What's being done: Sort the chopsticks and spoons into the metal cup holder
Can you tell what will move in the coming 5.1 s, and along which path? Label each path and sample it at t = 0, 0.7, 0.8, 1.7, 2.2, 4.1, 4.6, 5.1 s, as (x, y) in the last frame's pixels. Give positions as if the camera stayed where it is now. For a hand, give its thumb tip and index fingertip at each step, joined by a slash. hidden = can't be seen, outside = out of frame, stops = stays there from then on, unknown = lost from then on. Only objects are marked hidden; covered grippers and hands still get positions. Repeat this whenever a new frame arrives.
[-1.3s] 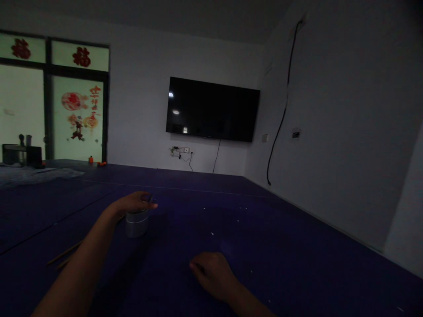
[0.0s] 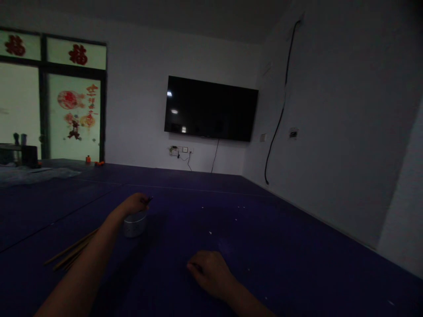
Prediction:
metal cup holder: (135, 224) (135, 224) (135, 224) (135, 224) (135, 224) (135, 224) (135, 224) (144, 207)
white soup spoon: hidden hidden hidden hidden (141, 206) hidden (110, 237) (110, 237)
pair of metal spoons: hidden (145, 201) (145, 201) (144, 197) (140, 193) hidden (91, 246) (91, 246)

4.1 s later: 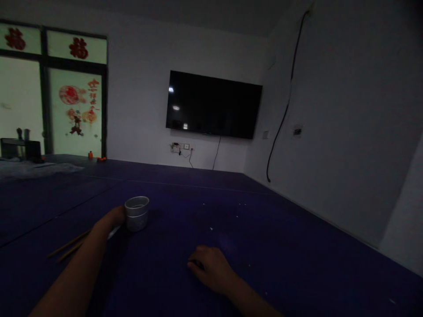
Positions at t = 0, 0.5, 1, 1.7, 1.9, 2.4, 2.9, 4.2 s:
metal cup holder: (137, 214) (137, 214) (146, 203) stops
right hand: (190, 265)/(189, 266) (190, 266)/(188, 267) (190, 265)/(188, 266) (190, 266)/(188, 266) (190, 265)/(188, 266) (189, 263)/(187, 265) (203, 237)/(205, 247) (206, 236)/(210, 249)

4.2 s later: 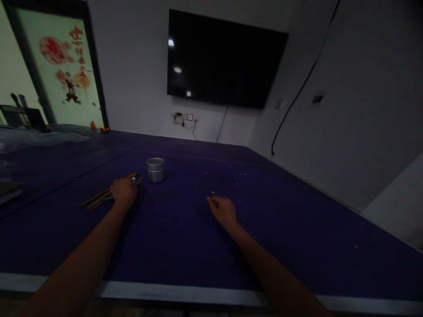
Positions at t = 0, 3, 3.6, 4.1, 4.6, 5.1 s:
bundle of wooden chopsticks: (107, 193) (108, 186) (121, 168) (190, 188) (203, 196) (203, 183)
left hand: (131, 184)/(130, 183) (115, 184)/(112, 182) (122, 169)/(121, 159) (186, 192)/(193, 183) (200, 202)/(205, 194) (198, 195)/(199, 189)
right hand: (209, 198)/(211, 208) (205, 200)/(209, 210) (204, 201)/(207, 210) (197, 205)/(205, 189) (207, 191)/(198, 191) (202, 186)/(198, 186)

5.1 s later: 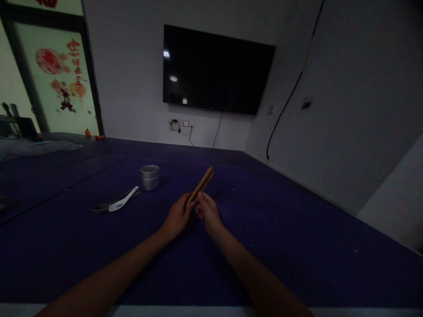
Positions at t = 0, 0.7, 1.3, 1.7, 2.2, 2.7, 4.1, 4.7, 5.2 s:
bundle of wooden chopsticks: (196, 192) (183, 212) stops
left hand: (194, 203)/(195, 197) (187, 205)/(190, 214) (181, 208)/(179, 207) (176, 208)/(173, 211) (177, 210)/(174, 214) (181, 211)/(178, 215) (182, 209)/(180, 212) (182, 210)/(180, 214) (182, 211)/(177, 215)
right hand: (198, 194)/(195, 193) (185, 212)/(181, 218) (183, 221)/(178, 209) (183, 221)/(177, 214) (182, 220)/(180, 213) (183, 221)/(179, 216) stops

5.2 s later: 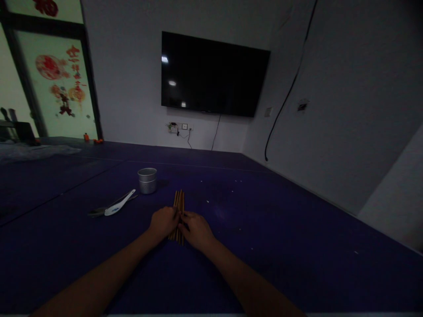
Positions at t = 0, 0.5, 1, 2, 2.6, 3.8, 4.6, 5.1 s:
white soup spoon: (120, 204) (120, 204) (120, 204) (120, 204) (127, 196) (192, 209) (190, 211) (190, 212)
left hand: (180, 214)/(175, 218) (180, 214)/(175, 219) (180, 214)/(176, 218) (164, 201)/(160, 206) (126, 200)/(126, 201) (184, 212)/(190, 203) (183, 220)/(187, 211) (180, 218)/(185, 210)
right hand: (180, 226)/(176, 220) (179, 226)/(175, 220) (180, 226)/(176, 223) (180, 223)/(177, 214) (180, 223)/(178, 215) (193, 211)/(187, 201) (193, 220)/(184, 211) (192, 222)/(183, 215)

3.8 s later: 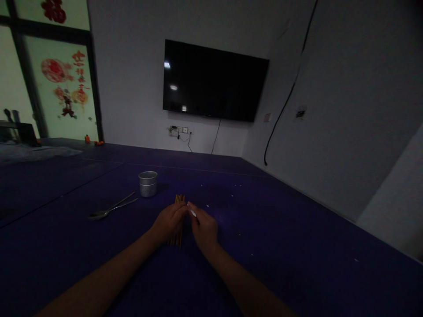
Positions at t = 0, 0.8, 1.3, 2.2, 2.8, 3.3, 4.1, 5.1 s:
left hand: (184, 216)/(190, 207) (182, 224)/(187, 215) (180, 222)/(185, 214) (180, 222)/(184, 214) (181, 222)/(185, 214) (181, 222)/(185, 213) (182, 222)/(185, 214) (167, 207)/(165, 211)
right hand: (193, 215)/(186, 205) (193, 224)/(184, 215) (192, 226)/(183, 219) (192, 225)/(186, 215) (187, 225)/(186, 216) (186, 225)/(185, 215) (183, 227)/(183, 216) (184, 221)/(182, 215)

